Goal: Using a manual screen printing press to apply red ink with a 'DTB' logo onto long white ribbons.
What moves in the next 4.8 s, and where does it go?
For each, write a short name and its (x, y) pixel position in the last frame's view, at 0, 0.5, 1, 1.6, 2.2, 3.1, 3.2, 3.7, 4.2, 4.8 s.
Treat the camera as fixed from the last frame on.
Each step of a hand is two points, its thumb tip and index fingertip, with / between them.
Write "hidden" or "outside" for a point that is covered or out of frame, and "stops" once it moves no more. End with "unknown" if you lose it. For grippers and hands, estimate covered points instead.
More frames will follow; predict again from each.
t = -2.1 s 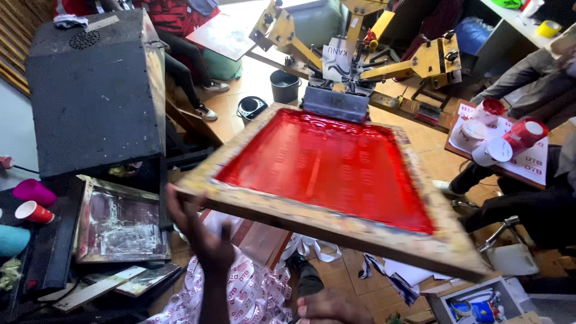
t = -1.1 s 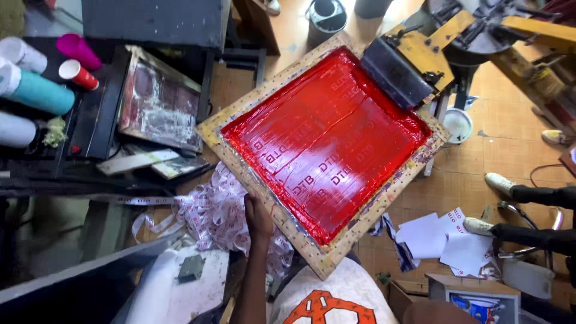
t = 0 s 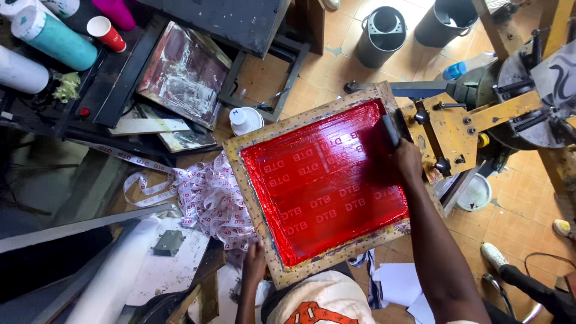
wooden printing screen with red ink: (324, 183) (330, 185) (329, 182) (321, 181) (329, 179) (316, 181) (316, 178) (324, 175) (331, 171) (327, 174)
dark squeegee: (392, 140) (387, 130) (294, 159) (347, 135) (314, 152) (369, 180) (381, 179) (299, 208) (316, 197) (368, 182)
left hand: (260, 242)/(264, 243) (271, 256)/(274, 260) (272, 254)/(277, 259) (255, 257)/(258, 257) (265, 254)/(273, 255) (263, 247)/(271, 247) (263, 247)/(270, 247) (267, 245)/(269, 249) (273, 258)/(271, 244) (268, 251)/(268, 252)
right hand: (388, 152)/(397, 149) (388, 133)/(393, 130) (302, 167)/(307, 163) (348, 141)/(360, 142) (322, 159)/(327, 156) (376, 181)/(383, 181) (388, 182)/(392, 178) (313, 208)/(318, 204) (332, 205)/(336, 199) (377, 187)/(381, 185)

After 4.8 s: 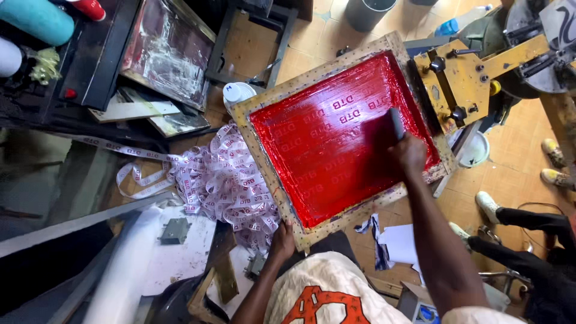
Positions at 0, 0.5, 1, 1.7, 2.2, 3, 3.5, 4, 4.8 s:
wooden printing screen with red ink: (342, 140) (338, 144) (338, 149) (346, 142) (356, 144) hidden (471, 43) outside outside
dark squeegee: (399, 138) (302, 191) (302, 187) (434, 92) outside outside outside outside hidden
white DTB ribbon: hidden hidden hidden hidden hidden (329, 183) (341, 175) (351, 168) (339, 178)
left hand: (290, 222)/(289, 224) (295, 221)/(291, 215) (293, 220)/(293, 220) (285, 223)/(290, 228) (287, 225)/(289, 226) (312, 217)/(316, 225) (297, 204)/(299, 203) (295, 201)/(295, 203) (225, 230)/(220, 232)
right hand: (398, 145)/(401, 144) (313, 195)/(319, 185) (320, 178)/(324, 171) (423, 103)/(433, 85) (348, 217)/(345, 217) outside/(461, 315) (464, 174)/(476, 174) (428, 132)/(413, 134) (455, 139)/(452, 134)

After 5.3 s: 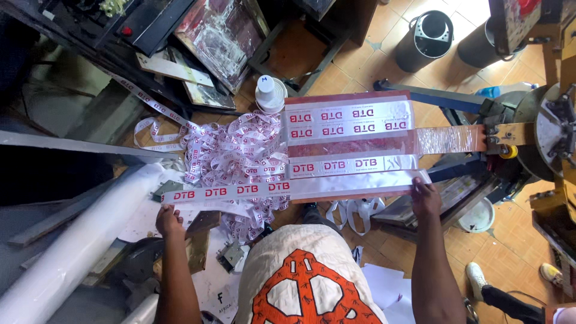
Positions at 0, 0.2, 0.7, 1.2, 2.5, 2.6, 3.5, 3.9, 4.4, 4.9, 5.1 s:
white DTB ribbon: (292, 187) (294, 187) (292, 187) (291, 186) (295, 184) (296, 185) (355, 175) (359, 171) stops
white DTB ribbon: (351, 165) (351, 165) (351, 165) (351, 165) (351, 165) (351, 165) (351, 165) (351, 165) (358, 163) (346, 162) (323, 164)
left hand: (166, 202)/(170, 201) (165, 203)/(170, 201) (166, 201)/(168, 199) (162, 200)/(166, 199) (170, 196)/(176, 195) (180, 192)/(184, 192) (277, 165)/(286, 179) (282, 171)/(286, 177) (289, 175)/(289, 178) (243, 176)/(244, 178) (216, 179)/(217, 178)
right hand: (414, 179)/(417, 178) (414, 177)/(416, 179) (417, 178)/(419, 181) (416, 177)/(419, 180) (417, 173)/(422, 182) (416, 173)/(426, 183) (424, 158)/(411, 165) (424, 152)/(409, 148) (442, 159)/(444, 156) (443, 159)/(443, 158) (422, 157)/(422, 167)

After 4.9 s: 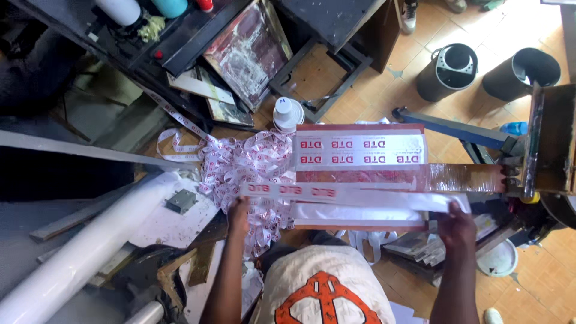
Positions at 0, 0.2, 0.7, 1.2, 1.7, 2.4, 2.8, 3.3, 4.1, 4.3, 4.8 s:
white DTB ribbon: (349, 195) (326, 194) (318, 193) (319, 195) (319, 196) (361, 193) (357, 200) stops
white DTB ribbon: (360, 159) (360, 159) (360, 159) (360, 159) (360, 159) (360, 159) (360, 159) (359, 157) (344, 163) (340, 167) (308, 168)
left hand: (248, 198)/(248, 200) (222, 199)/(223, 197) (204, 195)/(208, 195) (205, 198)/(207, 199) (205, 199)/(209, 199) (334, 218)/(333, 194) (290, 183)/(292, 187) (296, 163)/(295, 167) (250, 171)/(248, 173) (221, 174)/(220, 177) (184, 177)/(186, 177)
right hand: (449, 203)/(450, 202) (428, 197)/(429, 207) (420, 194)/(426, 204) (419, 195)/(427, 202) (422, 195)/(428, 206) (358, 204)/(364, 190) (426, 205)/(431, 196) (398, 214)/(399, 214) (447, 156)/(438, 152) (460, 163)/(454, 161) (428, 168)/(436, 172)

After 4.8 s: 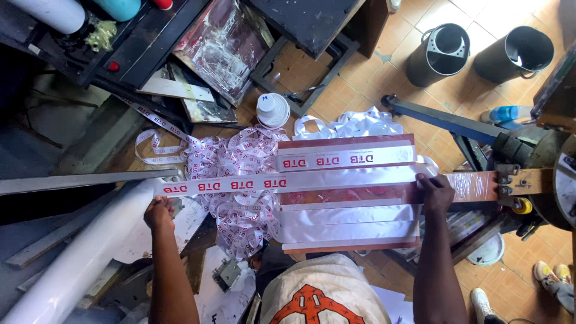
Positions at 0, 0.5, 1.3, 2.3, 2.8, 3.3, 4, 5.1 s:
white DTB ribbon: (292, 182) (285, 182) (285, 187) (346, 183) (352, 188) stops
left hand: (160, 195)/(162, 195) (153, 197)/(159, 197) (161, 197)/(166, 197) (332, 204)/(324, 184) (334, 207)/(326, 186) (333, 208)/(325, 188) (335, 209)/(325, 190) (331, 211)/(325, 193)
right hand: (418, 175)/(427, 178) (415, 172)/(423, 176) (414, 174)/(421, 177) (368, 188)/(363, 187) (384, 185)/(384, 186) (394, 186)/(395, 187) (418, 176)/(417, 186) (425, 181)/(426, 188)

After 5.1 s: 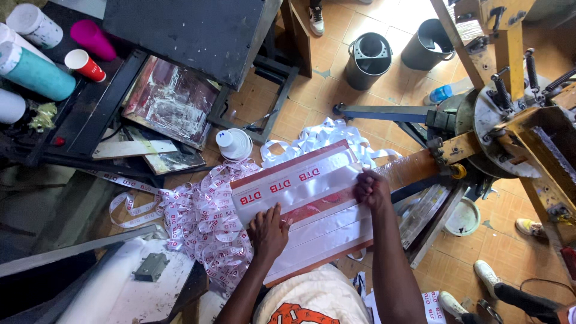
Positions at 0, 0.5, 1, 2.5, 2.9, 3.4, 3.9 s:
left hand: (288, 220)/(280, 205) (291, 221)/(280, 206) (290, 222)/(279, 207) (290, 223)/(280, 207) (289, 225)/(279, 207) (233, 205)/(242, 209) (233, 209)/(235, 211)
right hand: (364, 169)/(366, 175) (350, 177)/(348, 183) (363, 173)/(364, 181) (355, 175)/(356, 175) (337, 194)/(348, 173) (327, 200)/(328, 193) (326, 202)/(328, 202)

